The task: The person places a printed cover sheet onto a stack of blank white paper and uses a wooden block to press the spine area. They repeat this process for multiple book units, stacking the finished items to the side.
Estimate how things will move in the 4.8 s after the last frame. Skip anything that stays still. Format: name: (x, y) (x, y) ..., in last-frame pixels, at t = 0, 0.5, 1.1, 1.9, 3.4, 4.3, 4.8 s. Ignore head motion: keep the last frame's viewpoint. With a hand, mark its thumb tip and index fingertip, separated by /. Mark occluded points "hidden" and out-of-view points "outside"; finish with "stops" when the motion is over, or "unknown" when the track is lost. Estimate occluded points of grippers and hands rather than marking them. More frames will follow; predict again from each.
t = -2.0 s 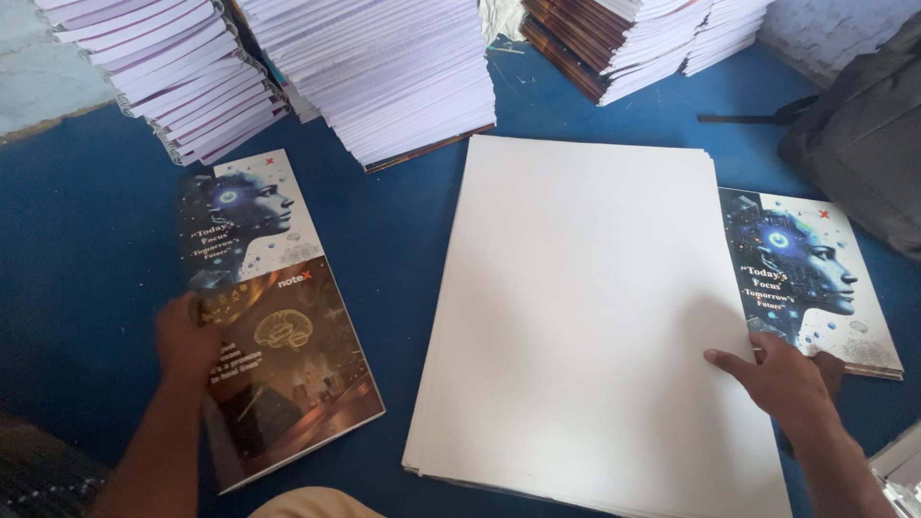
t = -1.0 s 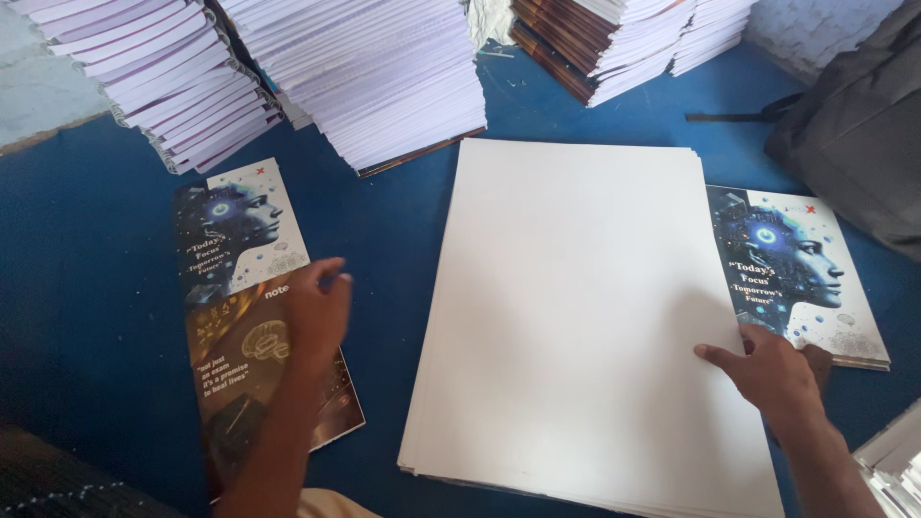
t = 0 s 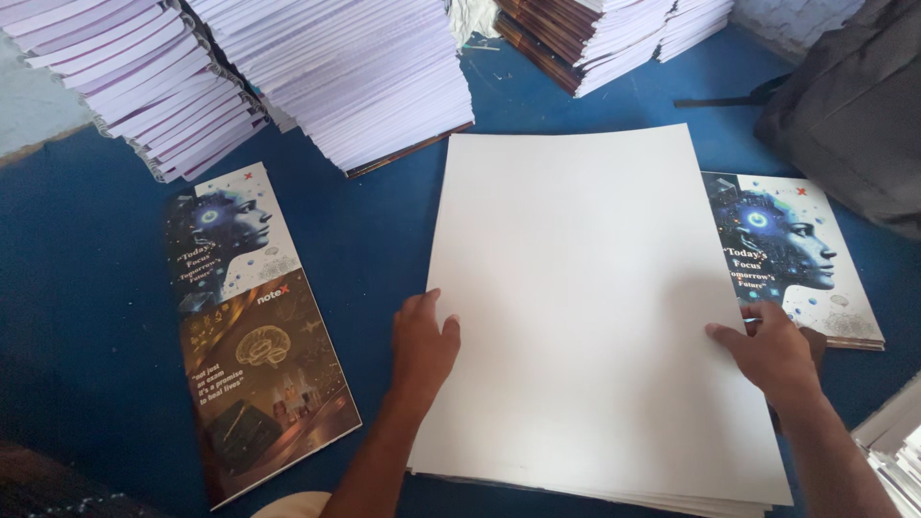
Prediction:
printed cover sheet with white reverse: (583, 304) (589, 304) (588, 303) (623, 305) (655, 308) (616, 306) (608, 299)
left hand: (454, 318)/(435, 290) (447, 307)/(429, 286) (439, 294)/(429, 280) (465, 299)/(460, 281) (484, 307)/(479, 289) (497, 316)/(490, 297) (503, 322)/(500, 298)
right hand: (706, 331)/(744, 317) (725, 324)/(747, 318) (724, 323)/(740, 317) (771, 310)/(790, 305) (786, 281)/(798, 259) (603, 313)/(642, 251) (560, 320)/(597, 258)

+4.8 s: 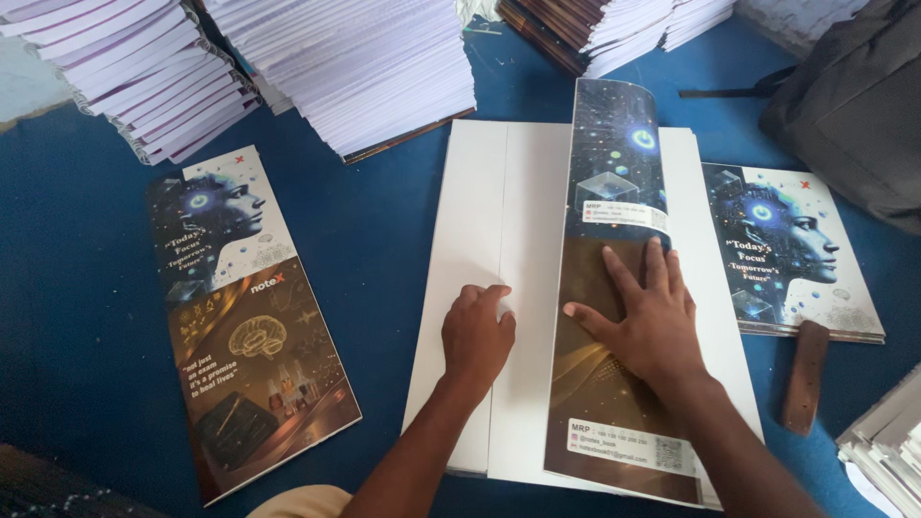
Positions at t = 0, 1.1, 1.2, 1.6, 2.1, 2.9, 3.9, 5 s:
printed cover sheet with white reverse: (612, 292) (586, 289) (588, 290) (585, 293) (577, 296) (575, 295) (574, 298) (573, 283)
left hand: (508, 315)/(505, 290) (518, 304)/(512, 309) (517, 302)/(509, 308) (509, 308)/(499, 297) (508, 312)/(489, 284) (509, 316)/(492, 283) (506, 318)/(498, 280) (544, 294)/(517, 252)
right hand: (568, 313)/(606, 251) (578, 275)/(610, 222) (575, 277)/(615, 217) (567, 285)/(606, 229) (559, 289)/(594, 232) (556, 289)/(592, 234) (553, 293)/(587, 240) (552, 289)/(602, 237)

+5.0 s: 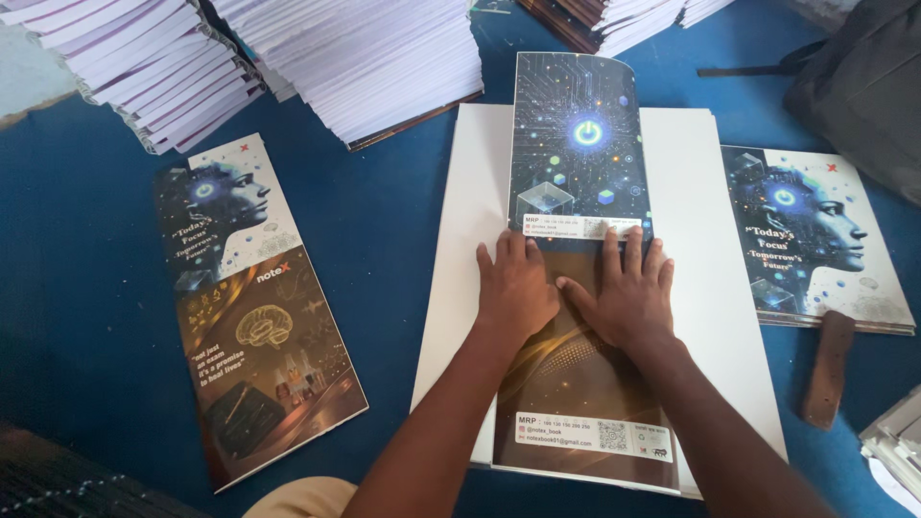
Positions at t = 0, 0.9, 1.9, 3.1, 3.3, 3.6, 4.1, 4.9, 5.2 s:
brown wooden block: (827, 368) (827, 368) (820, 378) (722, 271) (660, 281) (643, 297) (661, 292) (664, 237) (659, 220)
right hand: (561, 280)/(614, 225) (635, 268)/(652, 235) (825, 325)/(833, 335) (711, 283)/(704, 252) (655, 287)/(638, 247) (629, 306)/(625, 269) (646, 296)/(644, 263) (649, 242)/(648, 214) (646, 228)/(648, 203)

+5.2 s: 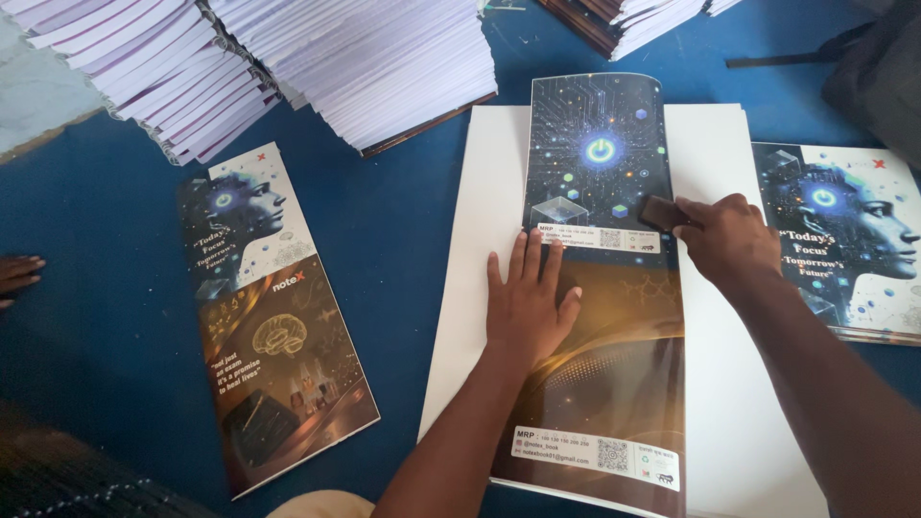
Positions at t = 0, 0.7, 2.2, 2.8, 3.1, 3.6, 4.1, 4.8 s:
brown wooden block: (688, 224) (683, 189) (680, 142) (681, 137) (676, 157) (677, 184) (675, 202) (674, 241)
right hand: (676, 231)/(679, 203) (672, 194)/(681, 169) (671, 142)/(681, 132) (672, 139)/(681, 129) (666, 157)/(673, 143) (666, 184)/(666, 170) (664, 204)/(664, 186) (662, 244)/(663, 217)

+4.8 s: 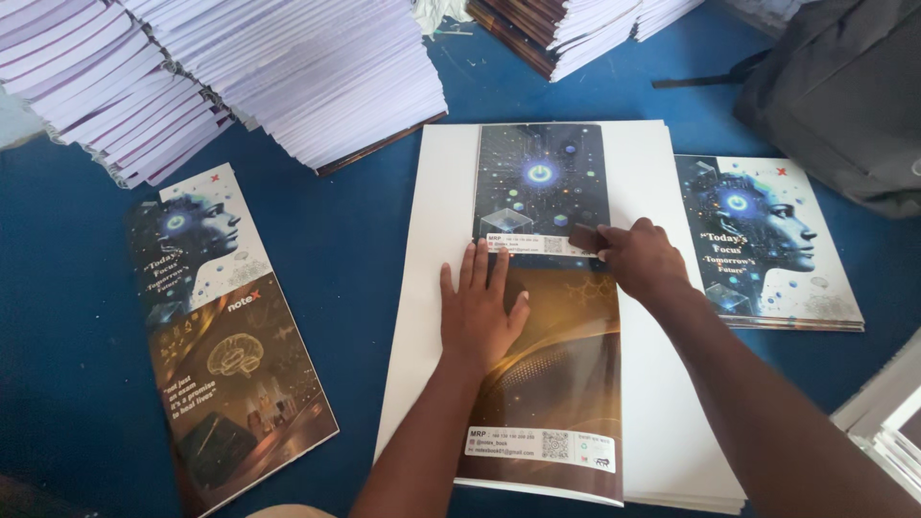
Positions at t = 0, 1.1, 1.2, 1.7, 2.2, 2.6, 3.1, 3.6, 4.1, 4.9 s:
brown wooden block: (612, 249) (622, 328) (620, 332) (620, 366) (618, 389) (623, 413) (625, 443) (627, 476) (637, 504) (661, 466)
right hand: (601, 252)/(601, 227) (613, 315)/(607, 286) (614, 321)/(607, 291) (616, 348)/(610, 316) (622, 368)/(612, 337) (624, 393)/(605, 358) (630, 426)/(607, 398) (623, 454)/(604, 431) (637, 483)/(614, 462) (648, 441)/(655, 435)

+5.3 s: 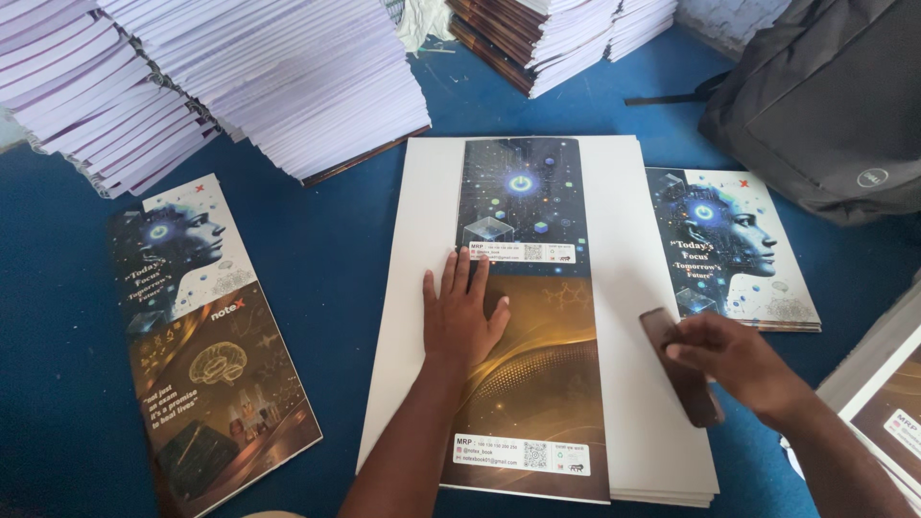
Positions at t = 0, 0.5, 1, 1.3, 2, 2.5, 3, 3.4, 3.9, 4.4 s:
printed cover sheet with white reverse: (524, 298) (524, 297) (523, 296) (521, 294) (545, 300) (557, 288) (507, 312) (430, 357) (314, 357) (237, 315)
brown wooden block: (681, 367) (738, 365) stops
left hand: (503, 302)/(482, 256) (503, 301)/(481, 256) (503, 300)/(481, 255) (502, 299)/(480, 255) (516, 300)/(486, 264) (596, 277)/(518, 247) (503, 330)/(434, 264) (366, 362)/(320, 301) (214, 350)/(195, 284) (156, 317)/(121, 244)
right hand: (671, 347)/(673, 347) (734, 344)/(743, 335) (702, 321)/(724, 306) (610, 337)/(625, 321) (604, 335)/(595, 299) (612, 342)/(596, 288) (575, 376)/(543, 342) (568, 352)/(565, 328) (568, 359)/(574, 332) (564, 367)/(572, 334)

